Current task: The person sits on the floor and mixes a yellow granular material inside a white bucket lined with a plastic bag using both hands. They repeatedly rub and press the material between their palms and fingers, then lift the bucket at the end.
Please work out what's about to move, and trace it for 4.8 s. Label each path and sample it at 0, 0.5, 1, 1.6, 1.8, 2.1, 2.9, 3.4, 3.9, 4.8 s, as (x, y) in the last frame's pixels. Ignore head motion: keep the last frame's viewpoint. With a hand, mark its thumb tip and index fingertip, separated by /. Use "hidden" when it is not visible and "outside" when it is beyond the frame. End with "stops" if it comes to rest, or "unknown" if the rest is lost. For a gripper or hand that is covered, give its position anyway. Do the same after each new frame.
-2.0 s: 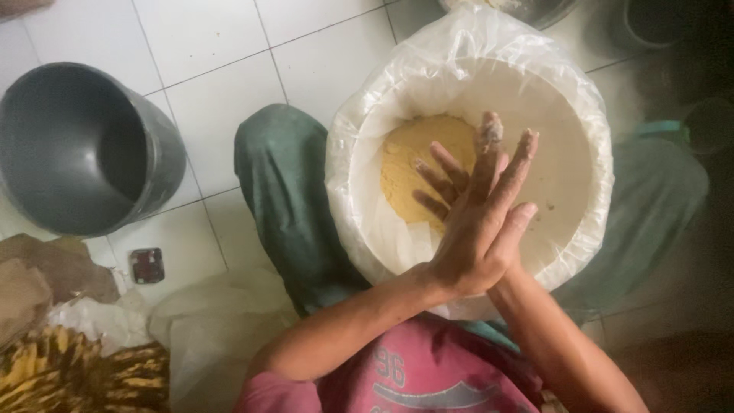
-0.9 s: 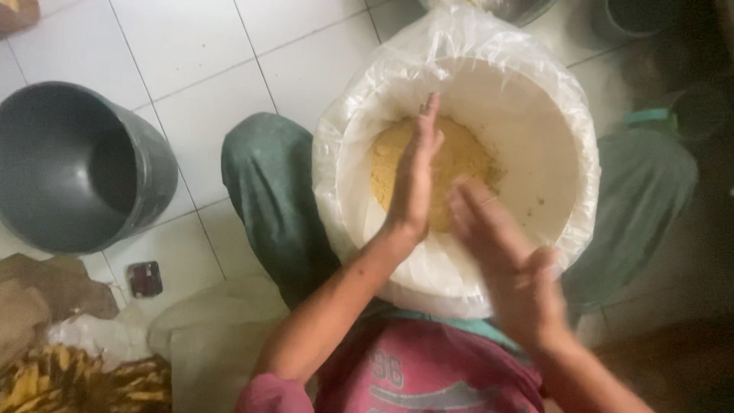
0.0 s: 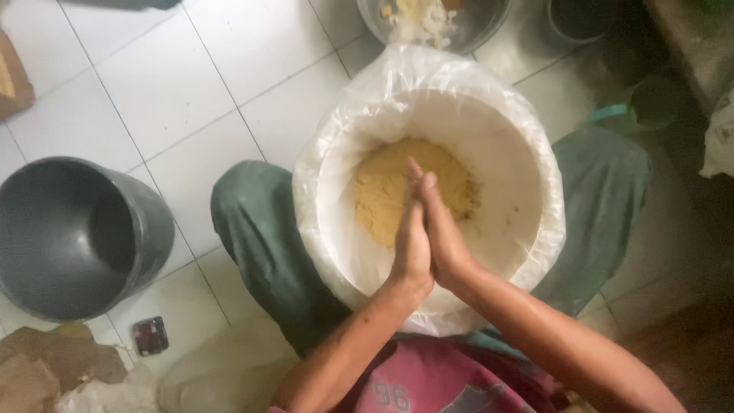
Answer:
left hand: (403, 185)/(402, 165) (349, 169)/(380, 153) (341, 172)/(367, 132) (395, 225)/(387, 149) (393, 200)/(385, 141) (327, 183)/(365, 142) (303, 227)/(354, 158) (310, 232)/(333, 146) (309, 190)/(354, 145) (311, 191)/(357, 151)
right hand: (425, 199)/(413, 173) (421, 256)/(430, 183) (462, 233)/(418, 189) (415, 261)/(434, 177) (417, 281)/(420, 187) (394, 248)/(387, 183) (419, 253)/(423, 183) (379, 330)/(383, 230) (408, 215)/(412, 170) (417, 229)/(422, 165)

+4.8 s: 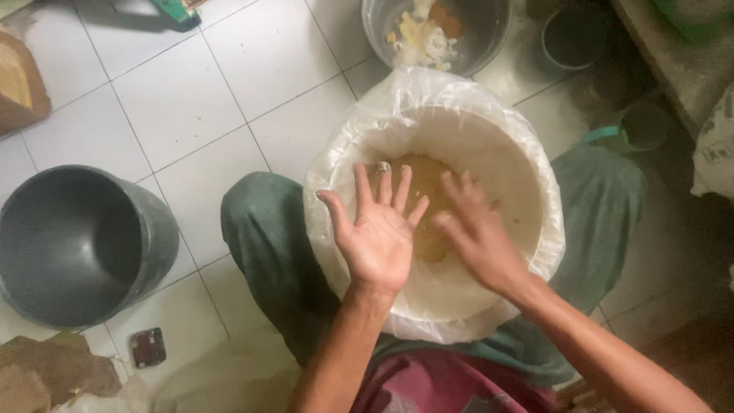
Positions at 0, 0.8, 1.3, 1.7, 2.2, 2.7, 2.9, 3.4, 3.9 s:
left hand: (320, 202)/(364, 166) (444, 240)/(440, 193) (476, 242)/(482, 203) (481, 255)/(487, 221) (531, 295)/(526, 225) (483, 206)/(453, 185) (495, 222)/(460, 181) (534, 297)/(475, 220) (543, 274)/(511, 207)
right hand: (421, 239)/(427, 179) (414, 266)/(394, 216) (401, 193)/(426, 150) (410, 260)/(384, 217) (398, 250)/(383, 199) (416, 247)/(398, 211) (411, 252)/(395, 218) (412, 248)/(396, 196) (408, 244)/(394, 192)

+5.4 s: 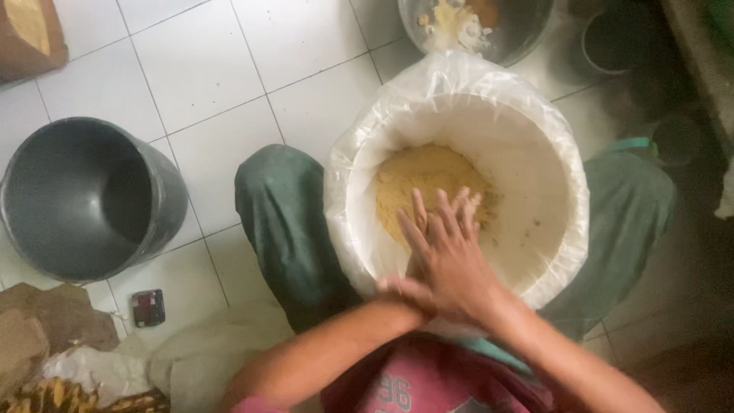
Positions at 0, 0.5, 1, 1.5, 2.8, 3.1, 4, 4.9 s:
left hand: (486, 263)/(484, 207) (468, 251)/(478, 210) (477, 258)/(486, 204) (470, 261)/(482, 207) (478, 231)/(486, 187) (469, 224)/(482, 186) (485, 299)/(489, 227) (510, 292)/(495, 203)
right hand: (388, 287)/(409, 212) (448, 260)/(473, 194) (404, 273)/(438, 212) (395, 266)/(425, 195) (414, 276)/(459, 202) (415, 255)/(457, 189) (505, 191)/(480, 203) (479, 194)/(504, 144)

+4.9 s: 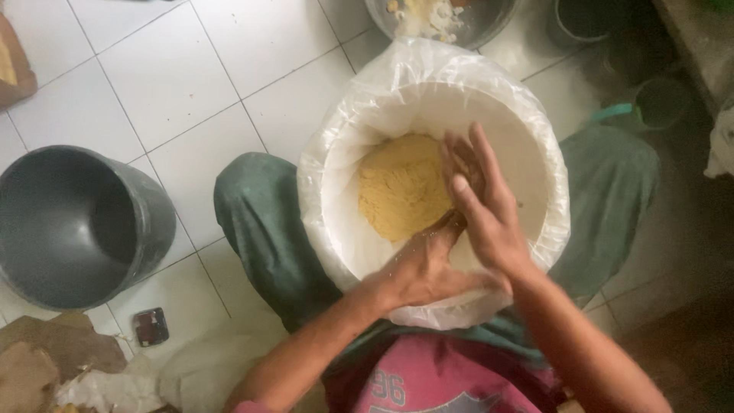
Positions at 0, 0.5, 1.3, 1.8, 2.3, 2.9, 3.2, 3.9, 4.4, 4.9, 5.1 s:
left hand: (495, 277)/(474, 188) (447, 230)/(443, 184) (431, 219)/(441, 193) (425, 229)/(430, 198) (436, 239)/(443, 193) (436, 244)/(442, 195) (425, 234)/(422, 205) (406, 174)/(369, 139) (451, 214)/(416, 164) (497, 256)/(448, 194) (508, 251)/(456, 177)
right hand: (455, 181)/(477, 126) (383, 269)/(422, 201) (438, 172)/(439, 149) (424, 211)/(431, 193) (387, 244)/(421, 179) (368, 335)/(392, 236) (406, 212)/(419, 154) (403, 227)/(407, 173) (404, 221)/(392, 169) (481, 193)/(426, 168) (460, 255)/(425, 192)

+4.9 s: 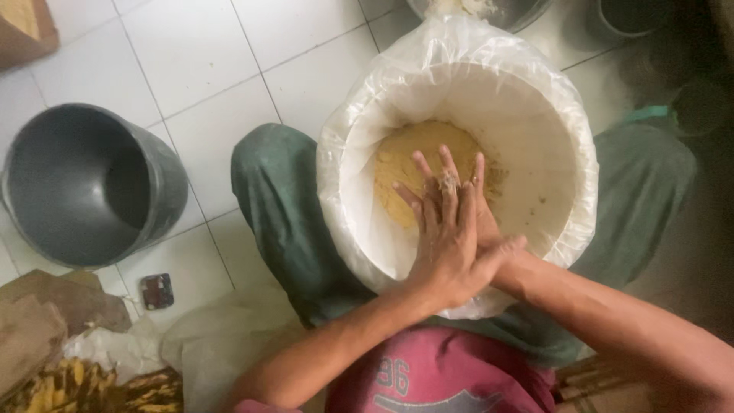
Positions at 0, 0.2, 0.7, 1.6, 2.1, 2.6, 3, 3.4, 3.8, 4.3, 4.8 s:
left hand: (513, 252)/(468, 184) (527, 247)/(479, 168) (522, 212)/(512, 175) (458, 173)/(483, 123) (349, 166)/(432, 91) (421, 222)/(455, 130) (387, 136)/(403, 115) (364, 155)/(401, 136) (406, 166)/(416, 132) (406, 152)/(423, 123) (443, 206)/(428, 167)
right hand: (504, 185)/(449, 156) (479, 245)/(448, 179) (428, 233)/(422, 189) (471, 173)/(441, 145) (479, 178)/(444, 144) (492, 151)/(503, 122) (569, 260)/(520, 158) (479, 210)/(479, 145) (423, 217)/(428, 154) (405, 249)/(429, 170) (430, 197)/(434, 145)

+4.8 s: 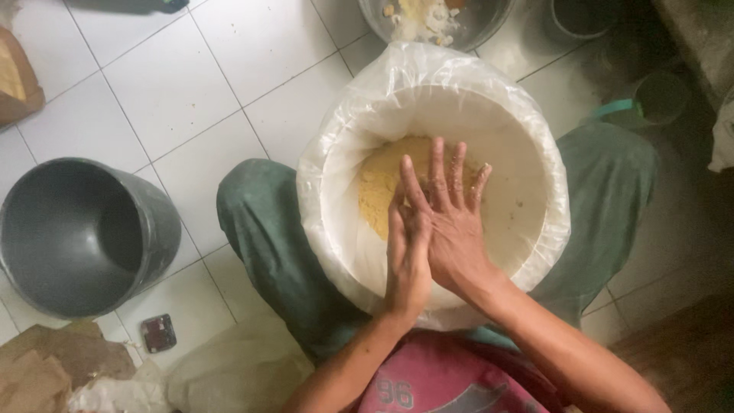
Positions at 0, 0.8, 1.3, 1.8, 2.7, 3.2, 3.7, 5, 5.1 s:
left hand: (421, 220)/(405, 183) (413, 170)/(385, 146) (467, 223)/(411, 179) (450, 210)/(406, 166) (337, 168)/(377, 120) (449, 216)/(457, 183) (412, 186)/(432, 211) (372, 174)/(404, 152) (393, 182)/(407, 161)
right hand: (411, 211)/(408, 162) (423, 255)/(402, 208) (412, 203)/(430, 149) (415, 231)/(403, 185) (435, 212)/(414, 184) (434, 260)/(454, 164) (400, 321)/(402, 231) (393, 311)/(394, 236) (394, 263)/(398, 200)

